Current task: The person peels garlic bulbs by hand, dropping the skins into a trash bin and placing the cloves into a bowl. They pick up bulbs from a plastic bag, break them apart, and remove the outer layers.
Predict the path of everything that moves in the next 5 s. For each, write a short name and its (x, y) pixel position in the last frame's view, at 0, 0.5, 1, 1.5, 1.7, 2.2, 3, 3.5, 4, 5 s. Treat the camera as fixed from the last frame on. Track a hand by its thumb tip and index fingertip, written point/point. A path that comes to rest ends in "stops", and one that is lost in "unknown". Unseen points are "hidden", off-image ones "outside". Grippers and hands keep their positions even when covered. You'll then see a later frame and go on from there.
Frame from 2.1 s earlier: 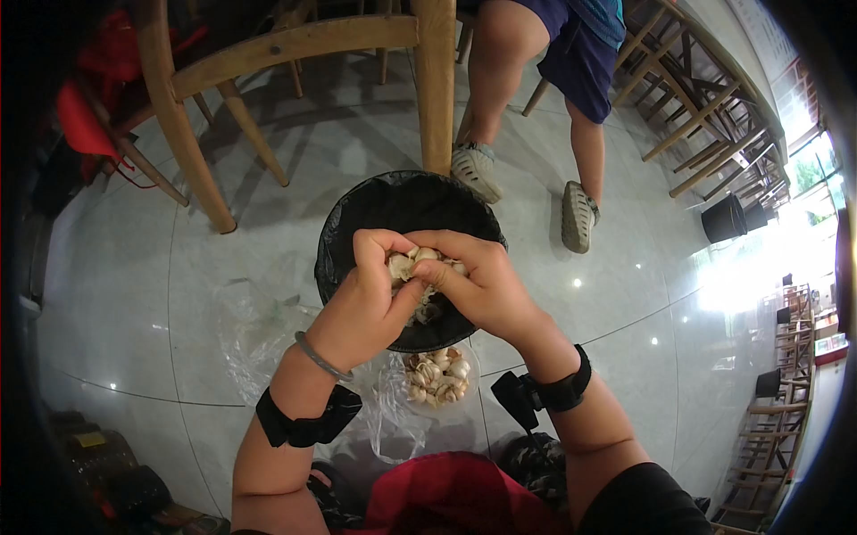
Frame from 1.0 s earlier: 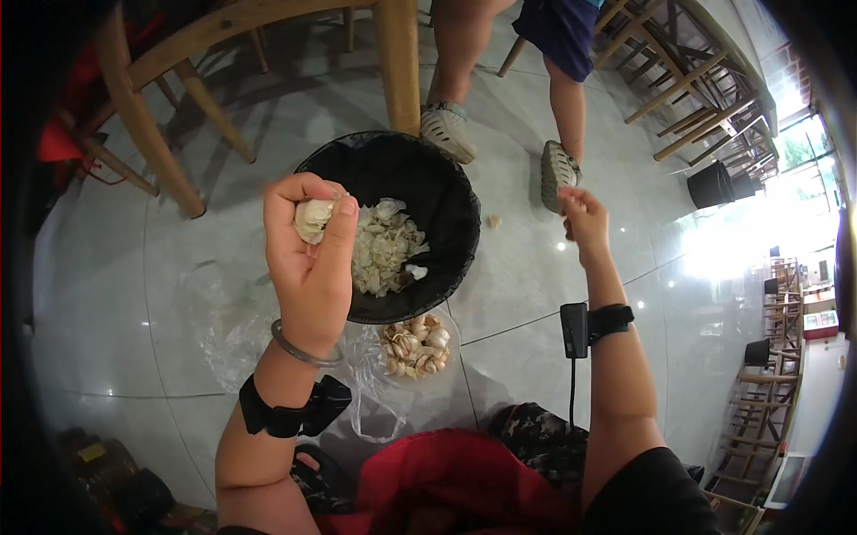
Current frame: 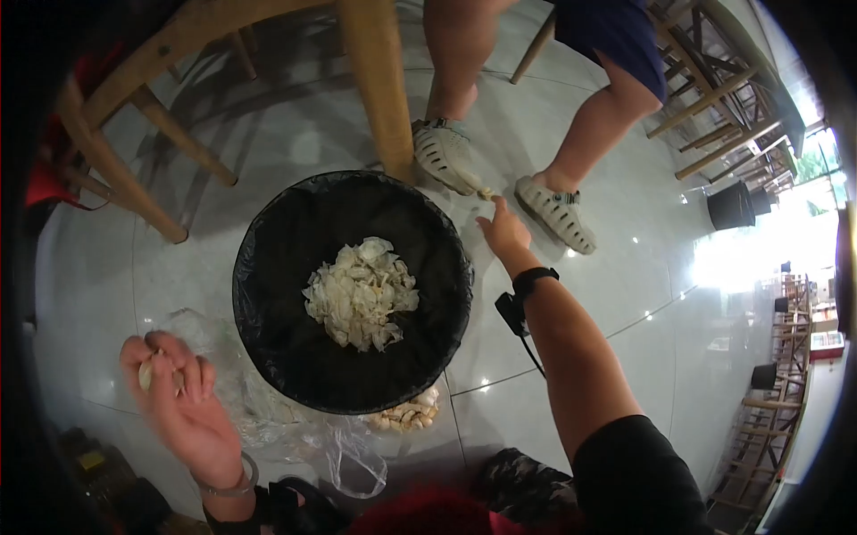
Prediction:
partly split garlic bulb: (153, 374) (195, 384) (185, 400) (171, 408) (181, 370) (205, 313) (272, 347) (278, 376) (283, 403) (326, 412)
single garlic clove: (485, 194) (485, 228) (485, 261) (452, 344) (433, 389) hidden hidden hidden hidden hidden
left hand: (156, 356)/(155, 345) (199, 366)/(197, 360) (190, 382)/(189, 378) (175, 400)/(155, 358) (195, 368)/(174, 340) (219, 319)/(218, 268) (286, 374)/(274, 303) (307, 425)/(269, 371) (319, 435)/(274, 387) (323, 432)/(342, 389)
right hand: (478, 222)/(495, 202) (474, 200)/(486, 199) (478, 268)/(489, 258) (464, 299)/(470, 286) (433, 395)/(435, 373) (518, 323)/(523, 320) (300, 358)/(288, 332) (317, 373)/(306, 354) (307, 392)/(301, 381) (419, 277)/(414, 268)

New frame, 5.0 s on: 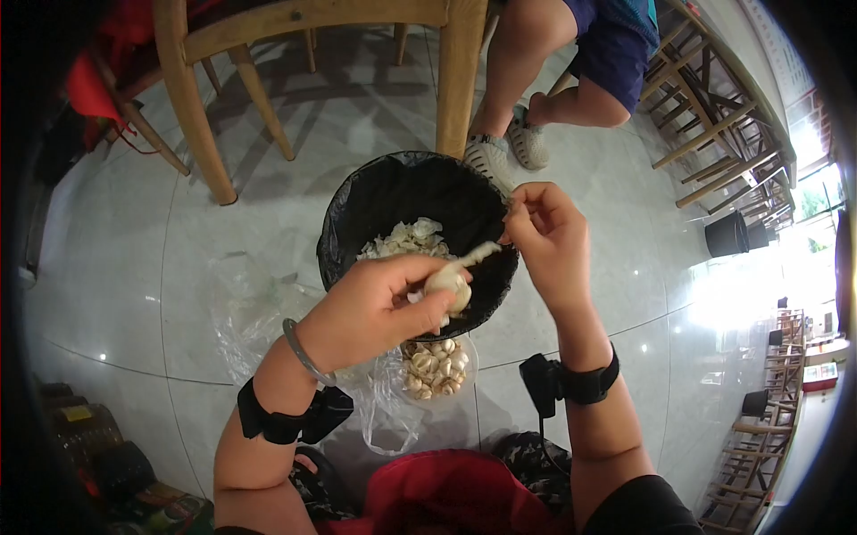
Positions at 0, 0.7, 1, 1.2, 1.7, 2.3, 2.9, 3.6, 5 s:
partly split garlic bulb: (447, 286) (435, 272) (433, 267) (433, 276) (451, 294) (402, 231) (426, 257) (403, 248) hidden
left hand: (448, 297)/(458, 273) (444, 287)/(450, 252) (448, 289)/(438, 227) (434, 300)/(427, 217) (449, 313)/(468, 246) (413, 228)/(425, 212) (436, 246)/(432, 244) (380, 226)/(412, 238) (382, 368)/(376, 359)
right hand: (513, 206)/(509, 201) (447, 254)/(442, 234) (438, 262)/(437, 244) (457, 268)/(458, 262) (460, 237)/(462, 235) (457, 234)/(462, 240) (444, 244)/(449, 268) (461, 239)/(452, 267) (480, 225)/(483, 198)

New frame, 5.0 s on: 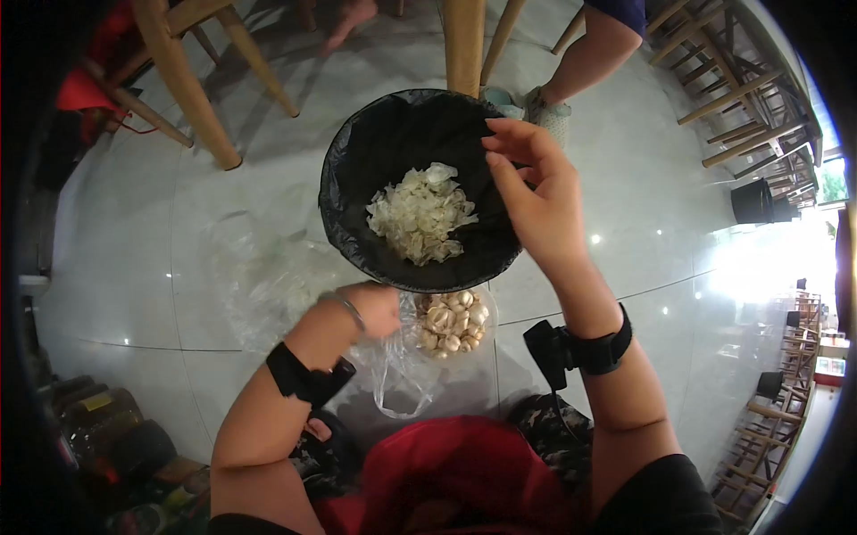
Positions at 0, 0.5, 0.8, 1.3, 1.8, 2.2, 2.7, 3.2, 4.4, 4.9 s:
whole white garlic bulb: hidden hidden (284, 347) (284, 347) (302, 306) (367, 190) (417, 191) (438, 206) (416, 198) (403, 198)
clear plastic bag: (297, 288) (314, 316) (318, 315) (320, 314) (287, 300) stops
left hand: (393, 325)/(387, 316) (311, 361)/(302, 366) (343, 375)/(336, 373) (343, 370)/(331, 341) (301, 306)/(287, 301) (351, 151)/(378, 169) (403, 171)/(433, 174) (422, 178)/(459, 204) (383, 180)/(416, 170) (370, 175)/(405, 159)
right hand: (494, 158)/(496, 128) (485, 164)/(475, 156) (472, 168)/(461, 160) (472, 172)/(462, 164) (481, 171)/(472, 153) (421, 244)/(419, 173) (442, 210)/(444, 188) (447, 225)/(450, 208) (420, 218)/(429, 237) (431, 216)/(440, 235)

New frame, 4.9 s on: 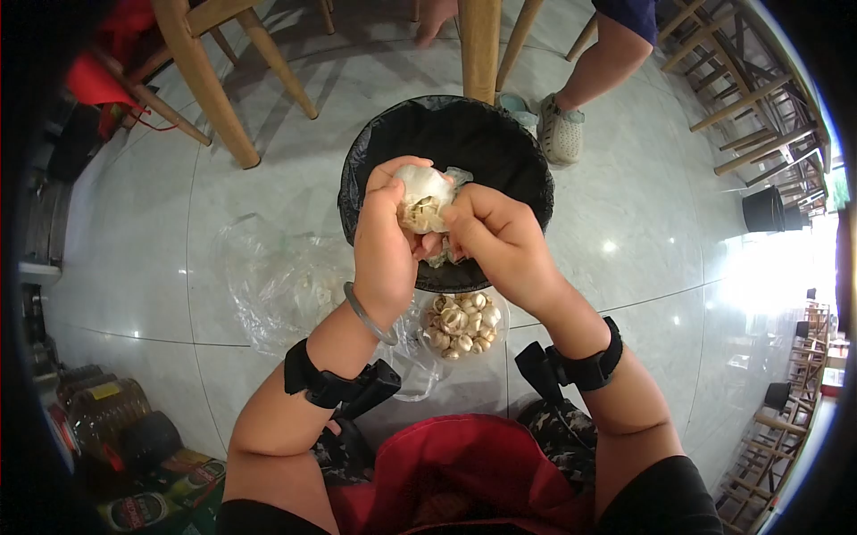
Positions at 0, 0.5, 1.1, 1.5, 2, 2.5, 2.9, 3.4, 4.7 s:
whole white garlic bulb: (422, 198) (444, 213) (441, 190) (447, 203) (447, 205) (438, 225) (424, 196) (419, 220) (475, 171)
left hand: (390, 176)/(423, 162) (418, 179)/(449, 175) (446, 179)/(457, 172) (428, 167)/(457, 185) (427, 181)/(459, 181) (419, 183)/(447, 187) (413, 165)/(444, 171) (403, 194)/(428, 179) (407, 182)/(430, 172)
right hand: (447, 216)/(455, 235) (502, 201)/(517, 203) (445, 206)/(454, 178) (436, 212)/(451, 172) (450, 197)/(462, 181) (448, 199)/(463, 191) (477, 186)/(490, 158) (428, 227)/(441, 176) (525, 160)/(511, 147)

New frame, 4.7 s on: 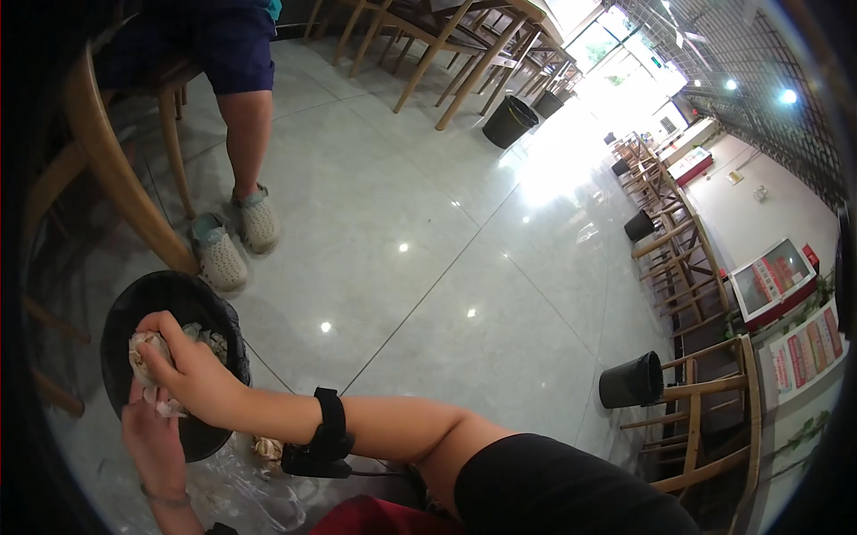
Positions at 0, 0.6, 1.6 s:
whole white garlic bulb: (151, 361) (148, 408) (147, 396)
right hand: (145, 351)/(143, 338) (152, 421)/(143, 380) (155, 408)/(148, 375)

